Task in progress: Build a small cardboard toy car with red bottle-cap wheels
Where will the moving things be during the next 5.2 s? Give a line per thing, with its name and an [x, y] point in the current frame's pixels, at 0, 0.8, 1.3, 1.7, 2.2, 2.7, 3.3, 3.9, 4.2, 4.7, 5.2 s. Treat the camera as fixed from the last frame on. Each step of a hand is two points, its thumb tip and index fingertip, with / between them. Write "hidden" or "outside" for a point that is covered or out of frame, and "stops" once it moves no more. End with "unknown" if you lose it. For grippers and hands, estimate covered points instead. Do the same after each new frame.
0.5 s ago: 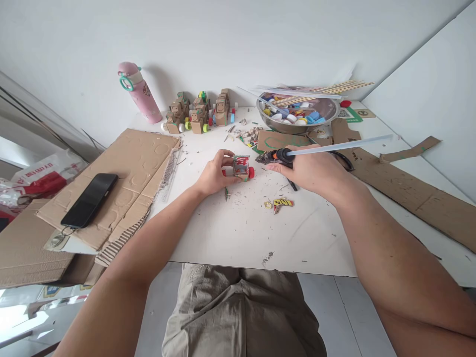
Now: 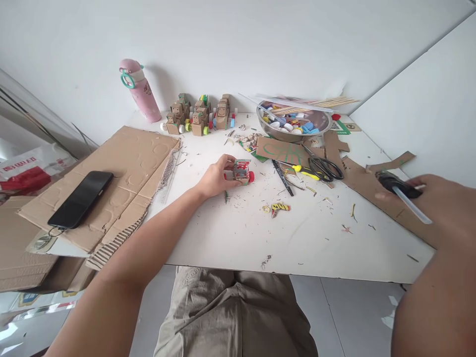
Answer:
black hot glue gun: [316, 174] [408, 202] stops
left hand: [243, 185]/[234, 165] [242, 185]/[236, 165] [242, 185]/[236, 169] [242, 185]/[237, 169] [241, 186]/[239, 170] [241, 184]/[242, 167] [238, 184]/[244, 166] [237, 184]/[245, 167] [239, 183]/[249, 166] [239, 183]/[249, 168] [240, 182]/[249, 170]

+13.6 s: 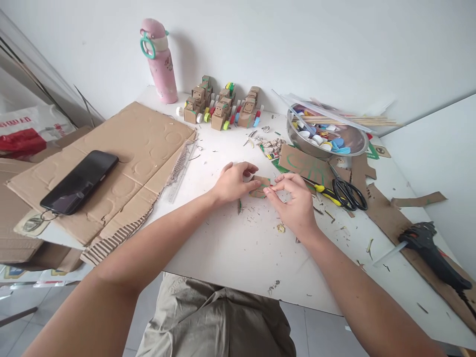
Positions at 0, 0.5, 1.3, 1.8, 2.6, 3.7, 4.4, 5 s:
cardboard toy car with red wheels: [259, 186] [258, 185] [258, 185] [255, 183] [255, 184] [256, 173] [254, 170] [254, 168]
left hand: [258, 184]/[256, 175] [257, 185]/[256, 177] [254, 189]/[254, 175] [243, 191]/[252, 173] [242, 192]/[248, 179] [264, 185]/[255, 169] [254, 180]/[252, 161] [242, 175]/[251, 158]
right hand: [264, 187]/[267, 197] [257, 187]/[258, 179] [257, 191]/[269, 186] [257, 188]/[256, 178] [262, 176]/[259, 179] [264, 178]/[258, 168] [264, 179]/[263, 165] [262, 175]/[253, 181]

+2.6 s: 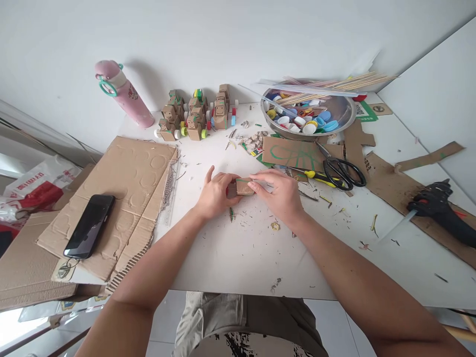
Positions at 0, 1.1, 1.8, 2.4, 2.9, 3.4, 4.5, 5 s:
cardboard toy car with red wheels: [244, 186] [240, 178] [237, 175] [236, 174] [254, 176] [256, 181] [241, 189] [227, 170]
left hand: [235, 196]/[238, 182] [250, 188]/[240, 172] [241, 184]/[235, 166] [230, 181]/[234, 163] [248, 192]/[248, 180] [230, 173]/[224, 165] [256, 209]/[246, 186] [233, 181]/[226, 159]
right hand: [247, 179]/[245, 182] [246, 184]/[239, 174] [245, 185]/[243, 170] [237, 187]/[238, 187] [250, 172]/[249, 179] [242, 181]/[251, 179] [250, 186]/[252, 187] [294, 143]/[292, 171]

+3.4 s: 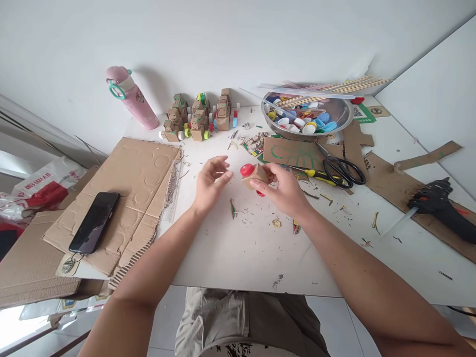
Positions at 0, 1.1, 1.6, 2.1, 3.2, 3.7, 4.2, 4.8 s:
cardboard toy car with red wheels: [257, 178] [242, 186] [229, 169] [232, 172] [229, 169] [205, 155] [209, 158] [231, 161]
left hand: [232, 170]/[226, 163] [258, 205]/[247, 184] [235, 180]/[227, 159] [223, 181]/[222, 170] [226, 179]/[224, 160] [209, 160]/[200, 147] [211, 162]/[203, 150] [230, 170]/[228, 152]
right hand: [243, 178]/[253, 177] [251, 183]/[253, 185] [293, 140]/[292, 169] [249, 180]/[248, 166] [236, 171]/[235, 166] [200, 248]/[193, 213] [212, 219]/[204, 188] [247, 164]/[236, 151]

